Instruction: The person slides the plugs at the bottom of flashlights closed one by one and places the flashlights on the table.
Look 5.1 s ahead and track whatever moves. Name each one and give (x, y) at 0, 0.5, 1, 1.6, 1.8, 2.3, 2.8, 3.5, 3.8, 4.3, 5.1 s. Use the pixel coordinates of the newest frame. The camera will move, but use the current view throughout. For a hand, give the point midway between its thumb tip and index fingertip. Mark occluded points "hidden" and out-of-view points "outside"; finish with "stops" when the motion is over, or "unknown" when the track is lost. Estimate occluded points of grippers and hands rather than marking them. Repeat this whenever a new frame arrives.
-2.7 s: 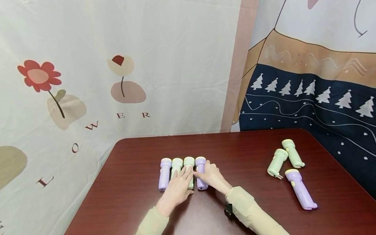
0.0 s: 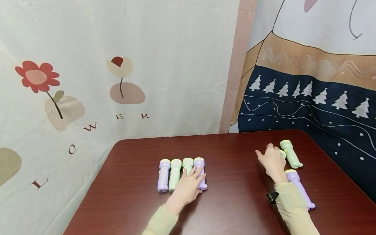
light green flashlight: (276, 163) (276, 163) (275, 163) (275, 163) (275, 164) (275, 163) (274, 163) (266, 163) (262, 162) (252, 162) (238, 162)
right hand: (258, 150) (271, 152) (274, 156) (269, 160) (269, 160) (269, 161) (268, 161) (264, 158) (260, 157) (251, 154) (236, 154)

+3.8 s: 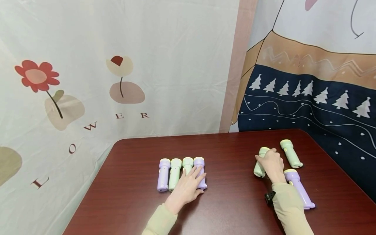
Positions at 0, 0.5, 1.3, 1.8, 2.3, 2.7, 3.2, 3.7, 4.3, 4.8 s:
light green flashlight: (262, 162) (252, 161) (238, 162) (235, 161) (233, 161) (232, 161) (231, 161) stops
left hand: (199, 183) (204, 178) (218, 173) (223, 172) (225, 169) (226, 170) (225, 170) (223, 173) stops
right hand: (260, 156) (250, 154) (236, 154) (233, 153) (231, 152) (229, 152) (229, 152) (226, 153) stops

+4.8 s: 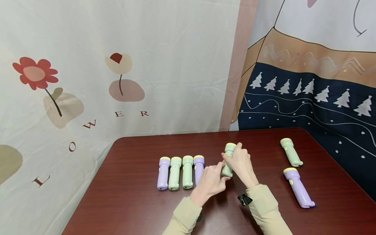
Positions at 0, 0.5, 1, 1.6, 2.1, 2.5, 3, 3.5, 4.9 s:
light green flashlight: (229, 160) (228, 160) (229, 161) (228, 161) (228, 161) (229, 161) (228, 162) (225, 162) (211, 171)
left hand: (221, 172) (220, 172) (220, 171) (220, 171) (220, 170) (219, 170) (220, 170) (217, 173) (199, 181)
right hand: (226, 151) (225, 151) (225, 151) (225, 151) (225, 151) (226, 151) (225, 152) (219, 155) (206, 160)

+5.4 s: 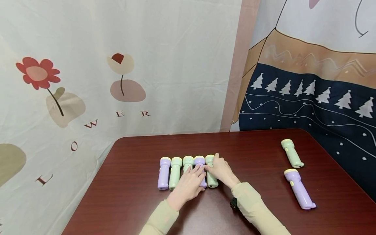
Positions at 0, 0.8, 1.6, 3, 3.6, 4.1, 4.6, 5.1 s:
purple flashlight: (299, 189) (299, 189) (299, 189) (298, 189) (291, 188) (284, 185) (275, 182) (267, 179)
left hand: (199, 182) (209, 182) stops
right hand: (206, 161) (227, 160) (289, 171) (289, 180) (283, 178) (276, 176) (268, 172) (259, 170)

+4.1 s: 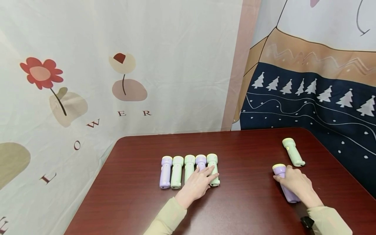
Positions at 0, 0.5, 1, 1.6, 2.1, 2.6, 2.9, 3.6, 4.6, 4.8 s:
purple flashlight: (286, 183) (276, 180) (268, 177) (258, 173) (252, 171) (245, 169) (241, 168) (235, 167) (230, 163) (229, 163)
right hand: (278, 174) (269, 171) (260, 169) (251, 166) (245, 164) (238, 162) (234, 161) (229, 159) (224, 155) (224, 155)

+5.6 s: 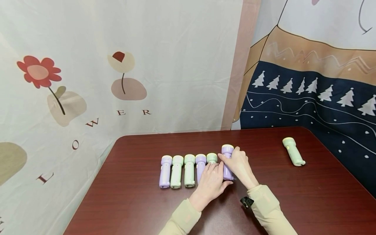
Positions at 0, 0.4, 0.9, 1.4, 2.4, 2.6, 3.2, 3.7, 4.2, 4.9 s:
purple flashlight: (229, 162) (228, 162) (228, 161) (228, 161) (229, 161) (228, 161) (228, 162) (228, 164) (226, 167) (224, 168)
left hand: (222, 172) (222, 171) (221, 170) (221, 171) (220, 171) (220, 171) (220, 171) (221, 173) (214, 177) (210, 178)

